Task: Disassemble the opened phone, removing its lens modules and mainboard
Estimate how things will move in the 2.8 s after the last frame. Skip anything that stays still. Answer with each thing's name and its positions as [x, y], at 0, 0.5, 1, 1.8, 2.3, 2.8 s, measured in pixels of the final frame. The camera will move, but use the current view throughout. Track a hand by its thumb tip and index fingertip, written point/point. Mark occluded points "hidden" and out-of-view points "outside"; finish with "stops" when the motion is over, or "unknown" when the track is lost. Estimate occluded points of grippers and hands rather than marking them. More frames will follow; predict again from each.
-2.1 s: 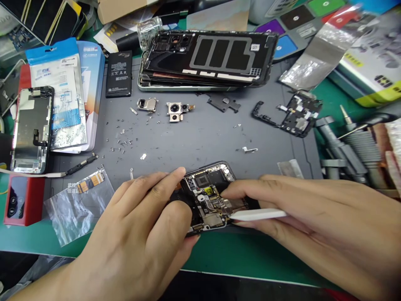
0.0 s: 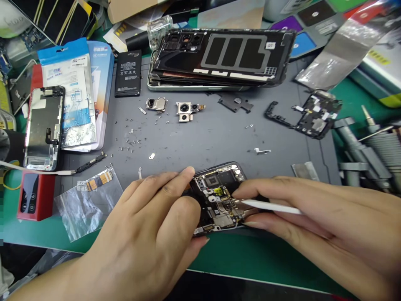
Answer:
white stylus pen: [271, 207] [271, 204] [273, 202] [270, 195] [267, 204] [264, 215]
phone mainboard: [224, 210] [224, 211] [236, 212] [233, 212] [231, 216] [230, 221]
left hand: [201, 225]/[190, 218] [200, 228]/[201, 195] [186, 216]/[216, 191] [195, 225]/[209, 199] [193, 222]/[231, 193] [195, 222]/[221, 196]
right hand: [244, 211]/[232, 202] [245, 210]/[234, 200] [244, 211]/[232, 196] [253, 209]/[234, 190] unknown

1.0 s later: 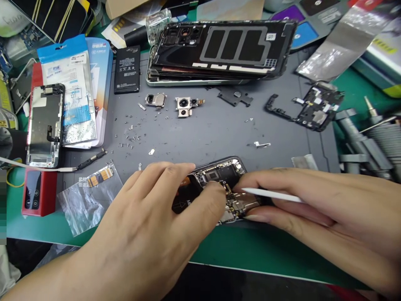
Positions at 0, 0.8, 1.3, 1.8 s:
white stylus pen: [272, 195] [269, 188] [266, 197] [263, 207]
phone mainboard: [235, 206] [232, 205] [230, 209] [229, 214]
left hand: [186, 210]/[215, 185] [195, 219]/[209, 193] [193, 215]/[230, 186] [195, 216]/[220, 190]
right hand: [243, 204]/[232, 190] [252, 202]/[233, 184] unknown

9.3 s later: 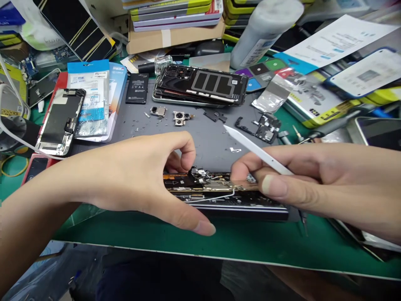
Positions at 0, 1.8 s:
opened foldable phone: [210, 203] [193, 206]
white stylus pen: [260, 153] [260, 197]
phone mainboard: [227, 187] [221, 213]
left hand: [216, 234]/[184, 174] [191, 219]/[187, 203]
right hand: [248, 176]/[242, 187] [235, 218]/[228, 197]

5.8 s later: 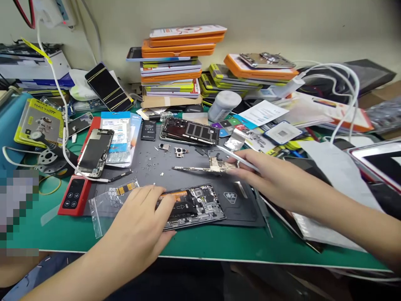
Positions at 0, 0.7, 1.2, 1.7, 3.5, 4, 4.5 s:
opened foldable phone: [185, 207] [186, 206] [194, 206] [211, 207] [195, 211] [168, 224] [171, 219]
white stylus pen: [238, 158] [236, 155] [242, 184] [255, 238] hidden hidden [258, 202]
phone mainboard: [212, 167] [214, 161] [219, 163] stops
left hand: [167, 226]/[176, 203] [166, 224]/[176, 202] [175, 225]/[183, 203] [199, 230]/[195, 205] [217, 294]/[189, 212] [179, 286]/[180, 212] [185, 274]/[180, 207]

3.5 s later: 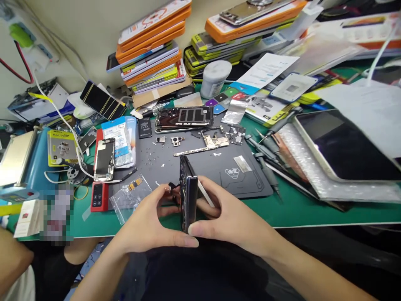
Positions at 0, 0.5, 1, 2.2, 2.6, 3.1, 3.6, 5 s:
opened foldable phone: [189, 194] [167, 208] [170, 204] [189, 206] [188, 193] [190, 187] [189, 187] [184, 196]
left hand: [204, 252]/[187, 195] [169, 247]/[182, 196] [172, 239]/[183, 192] [205, 253]/[187, 201] [203, 232]/[171, 188] [203, 219]/[165, 188] [200, 217]/[162, 188] [179, 231]/[163, 187]

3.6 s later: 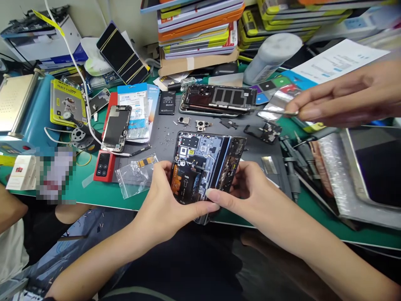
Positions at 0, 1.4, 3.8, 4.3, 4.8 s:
opened foldable phone: [207, 173] [195, 182] [199, 181] [197, 179] [196, 179]
white stylus pen: [269, 170] [269, 170] [246, 159] [245, 165] [248, 163]
left hand: [217, 206]/[174, 169] [181, 214]/[172, 168] [206, 224]/[203, 191] [199, 216]/[194, 174] [196, 210]/[194, 171]
right hand: [204, 186]/[221, 171] [196, 182]/[213, 170] [254, 171]/[262, 173] [253, 181]/[264, 181] [254, 181]/[263, 183]

